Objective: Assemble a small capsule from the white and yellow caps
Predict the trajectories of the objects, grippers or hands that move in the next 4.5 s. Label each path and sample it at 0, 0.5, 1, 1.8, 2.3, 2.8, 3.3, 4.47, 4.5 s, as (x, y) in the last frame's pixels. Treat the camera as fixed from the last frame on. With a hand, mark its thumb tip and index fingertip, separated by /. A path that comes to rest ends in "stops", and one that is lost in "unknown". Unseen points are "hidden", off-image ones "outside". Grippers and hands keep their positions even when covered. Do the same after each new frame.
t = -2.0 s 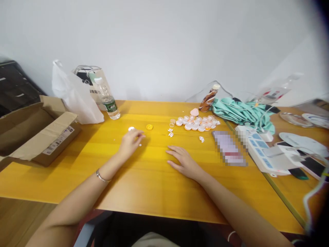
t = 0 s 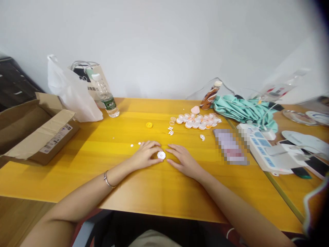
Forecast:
left hand: (162, 160)/(163, 152) (158, 159)/(161, 145) (115, 140)/(113, 138) (147, 145)/(149, 145) (158, 155)/(161, 154) stops
right hand: (169, 160)/(165, 150) (163, 159)/(162, 149) (162, 163)/(161, 151) (161, 158)/(158, 151) (160, 158)/(158, 150) (161, 158)/(158, 150) (164, 156)/(160, 148) stops

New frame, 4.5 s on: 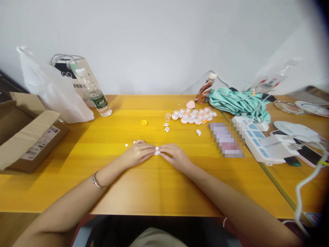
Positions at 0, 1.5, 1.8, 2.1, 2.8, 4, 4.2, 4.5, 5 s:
left hand: (152, 154)/(158, 152) (129, 143)/(128, 141) (129, 147)/(127, 146) (129, 145)/(130, 148) (153, 156)/(156, 156) (135, 143)/(135, 144) (132, 142)/(133, 143) (142, 146)/(145, 146) (154, 154)/(156, 150)
right hand: (160, 154)/(156, 152) (159, 155)/(157, 150) (158, 156)/(156, 145) (158, 155)/(156, 148) (157, 157)/(156, 149) (157, 158)/(156, 148) (158, 157)/(159, 149) (162, 152)/(163, 148) (165, 153)/(162, 153)

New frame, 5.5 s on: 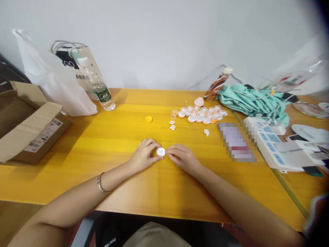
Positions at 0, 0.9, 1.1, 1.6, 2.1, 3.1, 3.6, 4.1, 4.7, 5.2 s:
white round cap: (161, 152) (161, 152) (161, 152) (162, 151) (164, 151) (168, 140) (167, 147) (168, 148) (169, 150) (166, 153)
yellow round cap: (149, 119) (149, 119) (149, 119) (149, 119) (149, 119) (150, 133) (156, 141) (163, 148) (167, 151) (165, 153)
left hand: (163, 157)/(162, 148) (163, 158)/(163, 148) (163, 156)/(163, 147) (162, 151)/(164, 151) (163, 152)/(164, 146) (146, 139)/(152, 123) (151, 148)/(157, 130) (158, 155)/(169, 138) (164, 158)/(170, 146) (165, 160)/(168, 150)
right hand: (169, 153)/(164, 154) (168, 153)/(164, 151) (169, 152)/(166, 147) (167, 153)/(168, 146) (163, 157)/(165, 149) (171, 150)/(169, 135) (169, 159)/(171, 144) (167, 162)/(169, 147) (168, 159)/(170, 147) (167, 160)/(167, 150)

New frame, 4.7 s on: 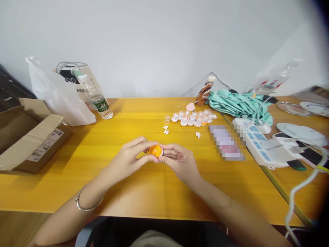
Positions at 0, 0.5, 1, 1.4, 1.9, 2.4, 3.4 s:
white round cap: (159, 152) (158, 154) (156, 157) (157, 153) (155, 153) (154, 157) (151, 159)
yellow round cap: (156, 151) (155, 154) (155, 155) (157, 149) (155, 150) (153, 155) (151, 157)
left hand: (154, 157)/(159, 147) (156, 160)/(159, 151) (154, 160)/(160, 150) (154, 162)/(161, 143) (155, 156)/(159, 146) (153, 159)/(157, 154) (152, 161)/(153, 157)
right hand: (158, 158)/(159, 148) (158, 160)/(158, 151) (156, 161)/(159, 152) (160, 151)/(155, 148) (158, 150)/(155, 148) (154, 157)/(153, 154) (182, 136)/(181, 137)

